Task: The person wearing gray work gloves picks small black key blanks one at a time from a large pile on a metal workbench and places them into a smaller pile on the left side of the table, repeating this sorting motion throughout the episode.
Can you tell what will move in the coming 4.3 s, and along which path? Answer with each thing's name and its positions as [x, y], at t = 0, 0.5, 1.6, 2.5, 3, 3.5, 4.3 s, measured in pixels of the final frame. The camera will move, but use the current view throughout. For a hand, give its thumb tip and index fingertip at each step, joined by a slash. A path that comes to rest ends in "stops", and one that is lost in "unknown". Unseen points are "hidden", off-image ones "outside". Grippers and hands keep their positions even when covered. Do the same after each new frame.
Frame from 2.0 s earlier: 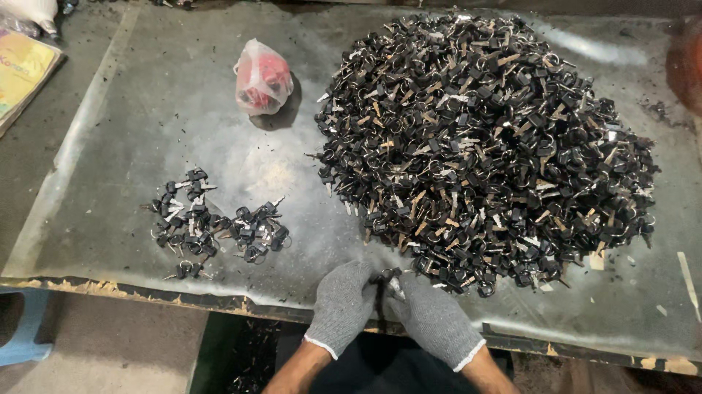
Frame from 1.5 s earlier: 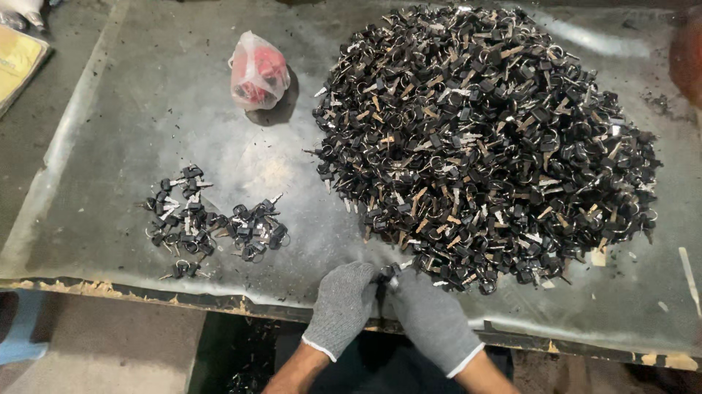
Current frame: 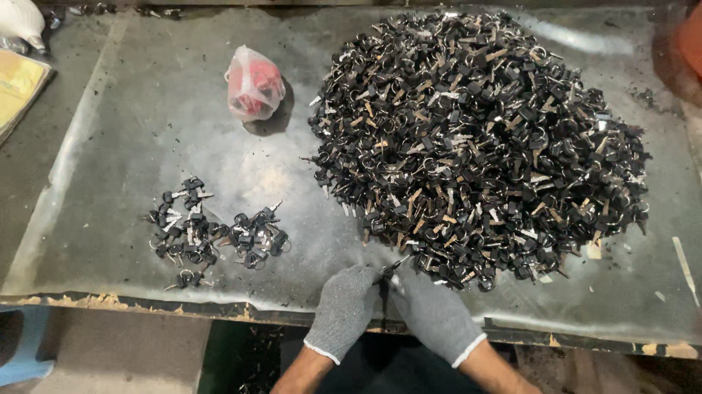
small metal lock cylinder: [394, 282] [390, 281] [393, 282] [393, 284] [396, 287] [388, 295] [407, 301]
black-headed keys on a ring: [387, 273] [389, 268] [380, 269] [384, 277] [386, 275] [384, 273] [389, 296]
left hand: [373, 290]/[377, 278] [372, 287]/[377, 276] [369, 292]/[375, 266] [376, 293]/[371, 294] [375, 295]/[375, 288] [372, 297]/[369, 296] [379, 296]/[384, 281]
right hand: [397, 299]/[405, 263] [399, 295]/[411, 261] [387, 295]/[389, 254] [397, 296]/[407, 256] [393, 297]/[400, 270] [387, 302]/[394, 267] [402, 315]/[412, 283]

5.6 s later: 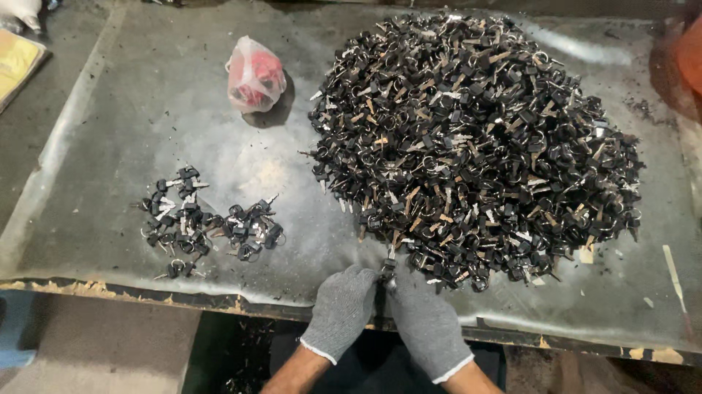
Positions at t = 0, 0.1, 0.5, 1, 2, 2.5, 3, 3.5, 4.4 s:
small metal lock cylinder: [391, 283] [390, 283] [396, 290] [390, 286] [404, 287] [394, 284] [390, 282] [392, 278] [397, 286]
black-headed keys on a ring: [387, 268] [388, 272] [385, 283] [384, 276] [276, 214] stops
black-headed keys on a ring: hidden hidden hidden hidden [394, 285] [386, 265] [388, 266] [388, 271] [390, 273]
left hand: [370, 288]/[372, 280] [374, 289]/[373, 281] [373, 296]/[366, 289] [372, 291]/[366, 292] [397, 292]/[396, 281] [376, 287]/[376, 274] [377, 287]/[379, 276] [377, 289]/[376, 280] [372, 295]/[375, 279]
right hand: [397, 294]/[404, 262] [402, 292]/[407, 265] [399, 307]/[405, 285] [395, 304]/[402, 258] [399, 314]/[406, 309] [392, 297]/[400, 261] [402, 292]/[405, 256] [408, 293]/[413, 279] [398, 304]/[408, 284]

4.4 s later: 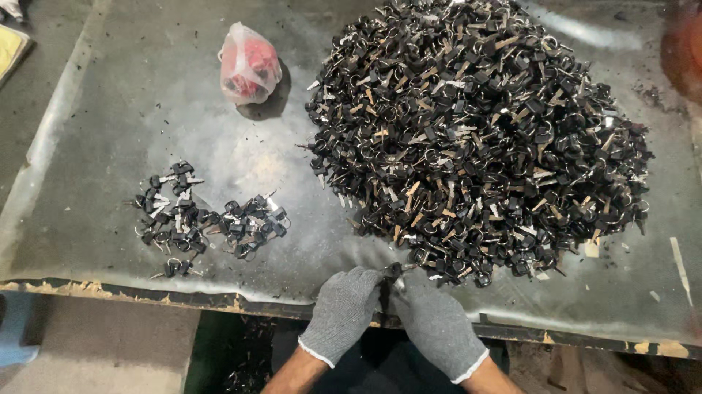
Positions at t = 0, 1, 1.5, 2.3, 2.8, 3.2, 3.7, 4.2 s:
small metal lock cylinder: [399, 283] [398, 284] [390, 290] [388, 289] [398, 286] [389, 320] [393, 284] [393, 282]
left hand: [374, 294]/[377, 277] [379, 291]/[381, 280] [372, 293]/[379, 269] [376, 296]/[372, 293] [394, 325]/[378, 317] [388, 276]/[401, 251] [376, 286]/[378, 276] [375, 288]/[374, 278]
right hand: [400, 302]/[411, 281] [393, 298]/[404, 287] [401, 306]/[405, 283] [397, 303]/[406, 294] [398, 299]/[406, 273] [389, 327]/[399, 312] [388, 298]/[394, 288] [392, 296]/[402, 280]

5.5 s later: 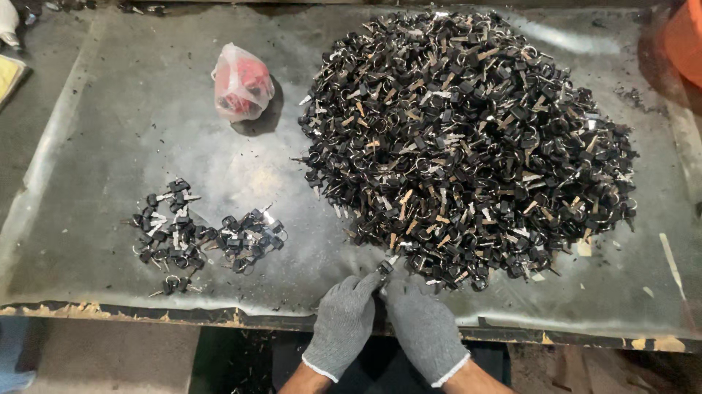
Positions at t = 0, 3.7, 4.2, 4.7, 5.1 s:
small metal lock cylinder: [385, 289] [414, 293] stops
black-headed keys on a ring: [384, 269] [190, 295] stops
right hand: [398, 300]/[405, 263] [400, 303]/[413, 282] [399, 303]/[411, 281] [399, 304]/[413, 283] [398, 306]/[410, 277]

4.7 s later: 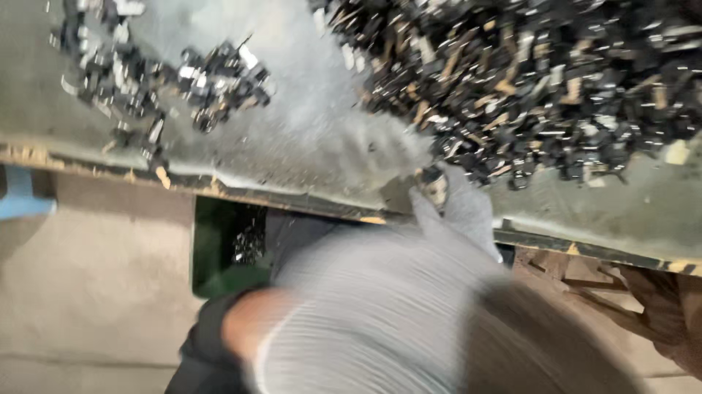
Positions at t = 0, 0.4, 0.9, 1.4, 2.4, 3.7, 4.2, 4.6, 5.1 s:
small metal lock cylinder: [434, 187] [430, 184] [423, 185] [434, 209] [434, 179] [399, 176] [412, 181] [418, 170] [405, 177]
black-headed keys on a ring: hidden hidden [407, 165] [409, 193] [403, 166] [405, 157] [406, 167] [403, 165] [398, 170]
right hand: [415, 191]/[437, 168] [412, 193]/[436, 161] [404, 195]/[421, 153] [415, 220]/[413, 197] [419, 194]/[440, 164] [404, 196]/[412, 178] [410, 201]/[425, 188] [412, 192]/[426, 185] [409, 193]/[425, 183]

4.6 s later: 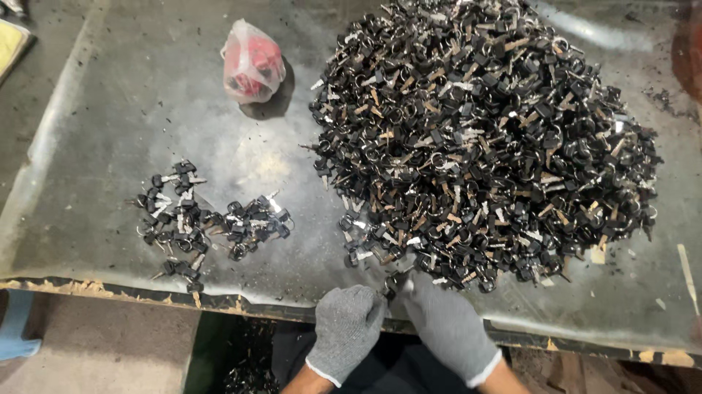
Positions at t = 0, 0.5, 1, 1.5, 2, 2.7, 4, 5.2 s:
small metal lock cylinder: [407, 286] [397, 292] [391, 317] [409, 300] [412, 286] [391, 283] stops
black-headed keys on a ring: [394, 282] [391, 287] [391, 293] [389, 281] [386, 281] [382, 276] stops
left hand: [380, 306]/[373, 307] [382, 304]/[372, 309] [387, 298]/[397, 270] [384, 294]/[381, 264] [377, 295]/[377, 276] [370, 288]/[372, 278] stops
right hand: [404, 305]/[415, 298] [402, 305]/[414, 296] [397, 336]/[402, 315] [411, 318]/[419, 286] [411, 308]/[419, 296] [400, 289]/[410, 257] [392, 298]/[411, 257] [391, 297]/[402, 254]

